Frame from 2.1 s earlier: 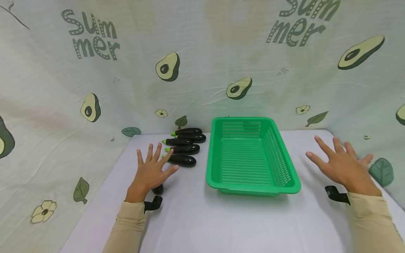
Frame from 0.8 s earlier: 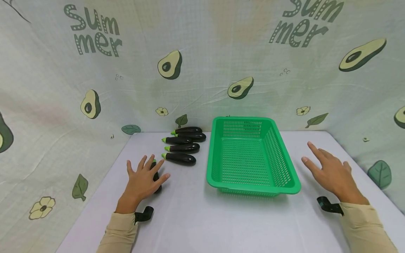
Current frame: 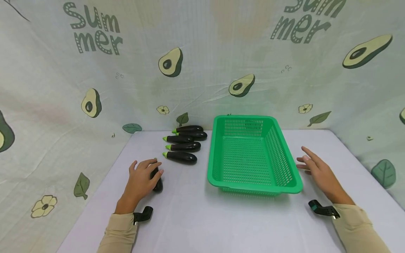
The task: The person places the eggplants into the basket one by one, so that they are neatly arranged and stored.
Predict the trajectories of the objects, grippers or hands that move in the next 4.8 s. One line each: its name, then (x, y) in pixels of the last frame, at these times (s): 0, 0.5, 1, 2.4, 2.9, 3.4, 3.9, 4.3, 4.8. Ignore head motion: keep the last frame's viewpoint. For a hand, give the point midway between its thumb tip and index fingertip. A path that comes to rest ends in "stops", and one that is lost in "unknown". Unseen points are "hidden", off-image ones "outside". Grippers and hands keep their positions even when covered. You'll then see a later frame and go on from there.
dark purple eggplant with green stem: (156, 178) (156, 178) (155, 177) (161, 174) (163, 173) (173, 166) (181, 161) (182, 155) (187, 147)
left hand: (161, 169) (158, 170) (152, 170) (158, 175) (161, 175) (174, 168) (181, 162) (184, 156) (189, 147)
right hand: (308, 152) (303, 156) (300, 157) (298, 159) stops

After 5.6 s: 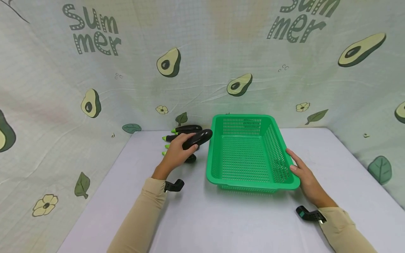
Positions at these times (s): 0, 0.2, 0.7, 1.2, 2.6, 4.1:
dark purple eggplant with green stem: (196, 141) (199, 137) (212, 130) (222, 124) (240, 122) (244, 131)
left hand: (197, 140) (198, 138) (212, 131) (221, 126) (239, 123) (244, 131)

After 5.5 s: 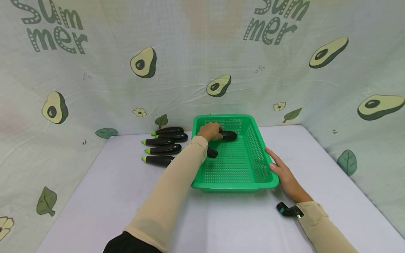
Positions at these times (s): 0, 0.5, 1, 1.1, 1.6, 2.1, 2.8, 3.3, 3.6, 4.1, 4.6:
left hand: (224, 134) (223, 134) (225, 134) (225, 133) (224, 131) (221, 127) (210, 126) (195, 129) (187, 136) (176, 139) (159, 140)

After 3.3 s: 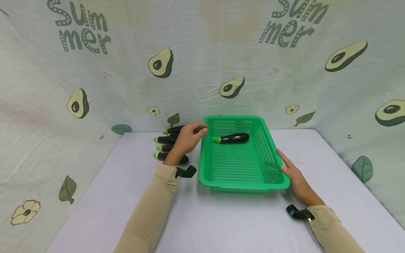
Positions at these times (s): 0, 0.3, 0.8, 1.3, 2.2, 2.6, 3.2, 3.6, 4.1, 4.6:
left hand: (208, 128) (200, 135) (189, 137) (172, 138) (164, 146) (164, 149) (165, 152) (167, 154) (171, 157) (173, 159)

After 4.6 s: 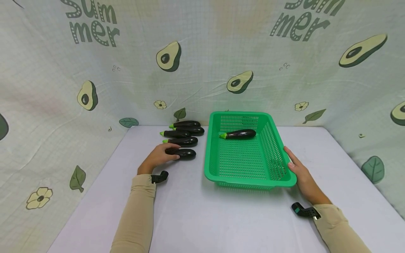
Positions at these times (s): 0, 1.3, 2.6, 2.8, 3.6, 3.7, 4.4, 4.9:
dark purple eggplant with green stem: (180, 153) (183, 144) (184, 141) (186, 141) (189, 135) (189, 134) (197, 127) (204, 125)
left hand: (179, 154) (184, 145) (184, 142) (186, 142) (189, 135) (189, 134) (198, 127) (205, 125)

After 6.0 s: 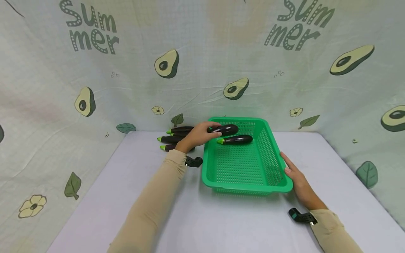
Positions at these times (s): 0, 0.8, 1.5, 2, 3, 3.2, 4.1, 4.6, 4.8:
dark purple eggplant with green stem: (221, 130) (232, 123) (237, 127) (237, 134) (238, 141) (237, 142) (237, 144) stops
left hand: (223, 130) (233, 122) (240, 126) (239, 133) (239, 142) (238, 143) (237, 143) (237, 139) (238, 136)

